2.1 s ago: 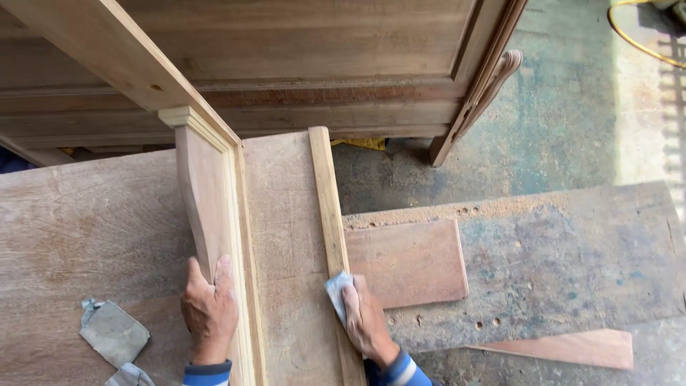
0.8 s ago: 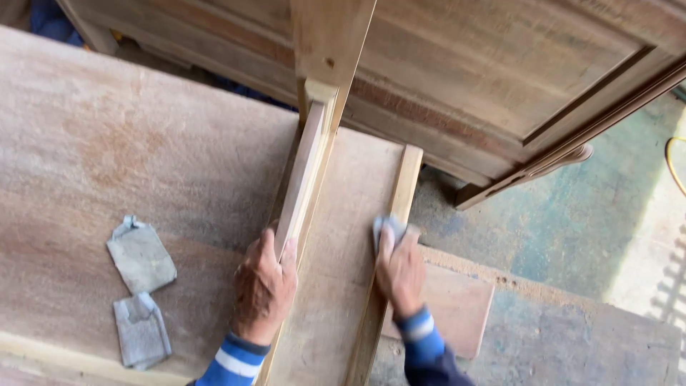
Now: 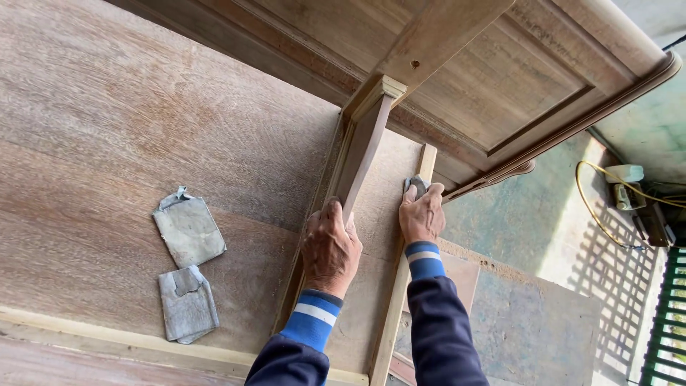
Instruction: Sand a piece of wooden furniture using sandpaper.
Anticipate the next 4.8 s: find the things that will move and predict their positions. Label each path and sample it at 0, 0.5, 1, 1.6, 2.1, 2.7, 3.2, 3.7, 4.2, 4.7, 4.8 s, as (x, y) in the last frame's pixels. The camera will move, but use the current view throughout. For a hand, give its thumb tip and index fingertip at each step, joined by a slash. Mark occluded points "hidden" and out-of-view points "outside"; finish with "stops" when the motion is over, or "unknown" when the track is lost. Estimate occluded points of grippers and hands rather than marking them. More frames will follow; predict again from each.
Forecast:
folded gray-blue sandpaper: (416, 188) (433, 158) (416, 230) (407, 264) (423, 245) (427, 233) (429, 204) (422, 230) (423, 230) (442, 261) (435, 263)
left hand: (350, 218)/(336, 202) (358, 219)/(344, 203) (359, 219)/(344, 203) (360, 219)/(346, 201) (358, 217)/(344, 210) (367, 209)/(355, 200) (365, 204)/(348, 199) (366, 203)/(349, 198) stops
right hand: (413, 194)/(426, 201) (418, 186)/(431, 193) (416, 225)/(426, 230) (406, 258)/(419, 260) (427, 243)/(428, 243) (429, 234)/(437, 236) (429, 210)/(437, 218) (420, 235)/(434, 237) (418, 241)/(437, 243) (419, 271)/(426, 257) (415, 275)/(420, 258)

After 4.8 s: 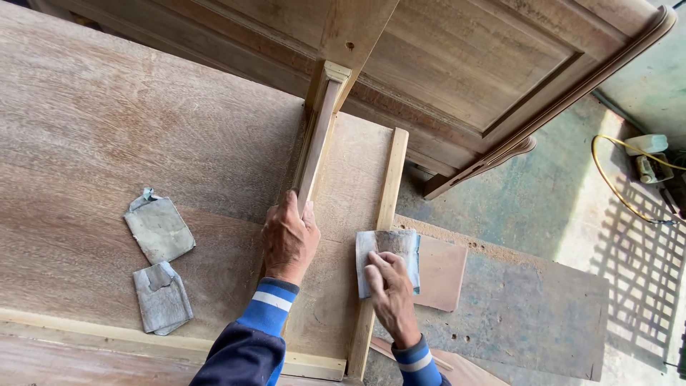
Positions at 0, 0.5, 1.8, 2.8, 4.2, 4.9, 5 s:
folded gray-blue sandpaper: (387, 255) (367, 253) (393, 135) (349, 317) (403, 195) (409, 228) (406, 242)
left hand: (308, 201)/(293, 191) (307, 202)/(294, 193) (309, 210)/(297, 194) (299, 207)/(286, 191) (315, 225)/(294, 231) (311, 234)/(283, 226) (312, 232)/(285, 224)
right hand: (368, 268)/(372, 251) (365, 245)/(385, 221) (381, 171)/(388, 179) (347, 309)/(369, 292) (404, 200)/(423, 180) (409, 225)/(434, 199) (406, 236)/(432, 211)

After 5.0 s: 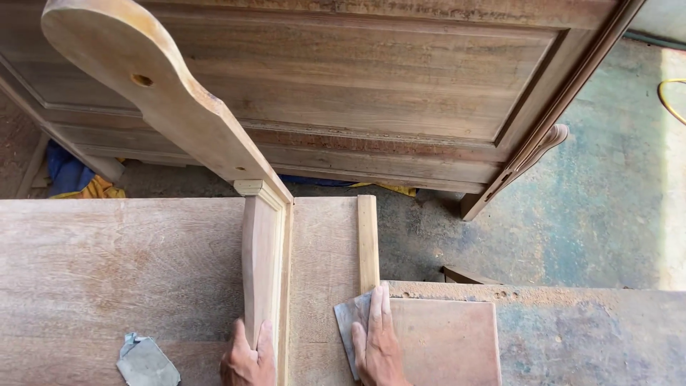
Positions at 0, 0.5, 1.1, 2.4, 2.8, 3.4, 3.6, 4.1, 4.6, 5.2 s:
folded gray-blue sandpaper: (357, 322) (354, 314) (344, 339) outside outside outside outside outside outside outside
left hand: (265, 325)/(242, 320) (260, 326)/(247, 320) (257, 324)/(240, 319) (255, 366)/(214, 323) (252, 380)/(212, 346) outside/(276, 363) outside outside outside (262, 368)/(253, 365)
right hand: (358, 315)/(381, 279) (345, 315)/(362, 277) (340, 334)/(358, 296) outside outside outside outside outside outside outside

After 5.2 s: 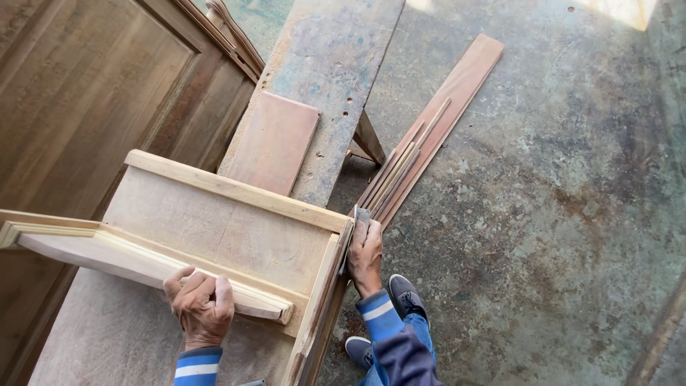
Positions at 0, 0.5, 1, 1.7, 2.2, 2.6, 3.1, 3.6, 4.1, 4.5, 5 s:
folded gray-blue sandpaper: (357, 226) (364, 228) (362, 231) (340, 316) (342, 317) (350, 284) (352, 285) (354, 271) (366, 239) (371, 219) (374, 214)
left hand: (220, 280)/(221, 290) (212, 263)/(198, 285) (200, 261)/(197, 281) (194, 260)/(196, 279) stops
right hand: (364, 229)/(357, 238) (366, 230)/(363, 232) (371, 230)/(363, 230) (353, 297)/(342, 298) (358, 304)/(343, 301) (366, 279)/(351, 279) (362, 287)/(354, 275) (363, 272)/(352, 274) (371, 245)/(359, 246) (373, 218)/(368, 228) (380, 218)/(368, 225)

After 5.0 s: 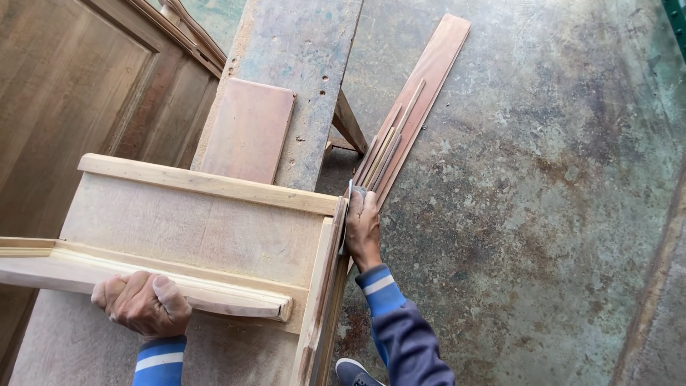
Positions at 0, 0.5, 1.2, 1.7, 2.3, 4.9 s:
folded gray-blue sandpaper: (353, 202) (351, 209) (343, 262) (342, 269) (374, 285) (353, 251)
left hand: (159, 276)/(168, 294) (157, 273)/(168, 294) (159, 271)/(169, 289) (160, 277)/(170, 297) (211, 314)/(198, 296) unknown
right hand: (359, 205)/(348, 214) (358, 218)/(344, 224) (353, 255)/(337, 262) (351, 269)/(341, 269) (390, 290)/(378, 256) (347, 247)/(357, 252)

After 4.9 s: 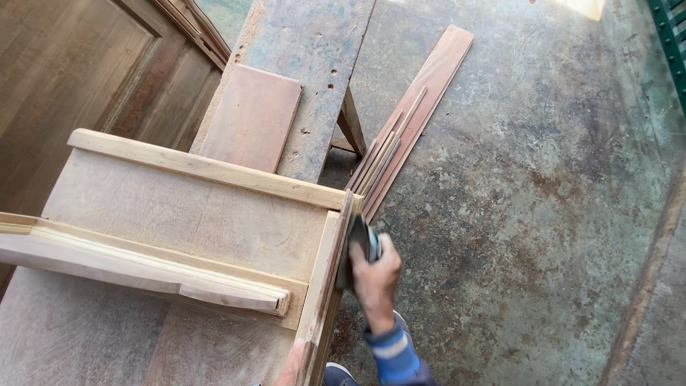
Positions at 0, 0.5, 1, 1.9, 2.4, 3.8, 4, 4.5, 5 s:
folded gray-blue sandpaper: (359, 247) (364, 199) (364, 212) (374, 362) (390, 346) (347, 278) (340, 283) (344, 275) (357, 216)
right hand: (353, 241)/(362, 248) (358, 211)/(364, 214) (364, 218)/(371, 218) (395, 359)/(360, 324) (393, 341)/(388, 326) (341, 265)/(343, 265) (340, 264)/(345, 270) (345, 260)/(344, 270) (357, 216)/(358, 221)

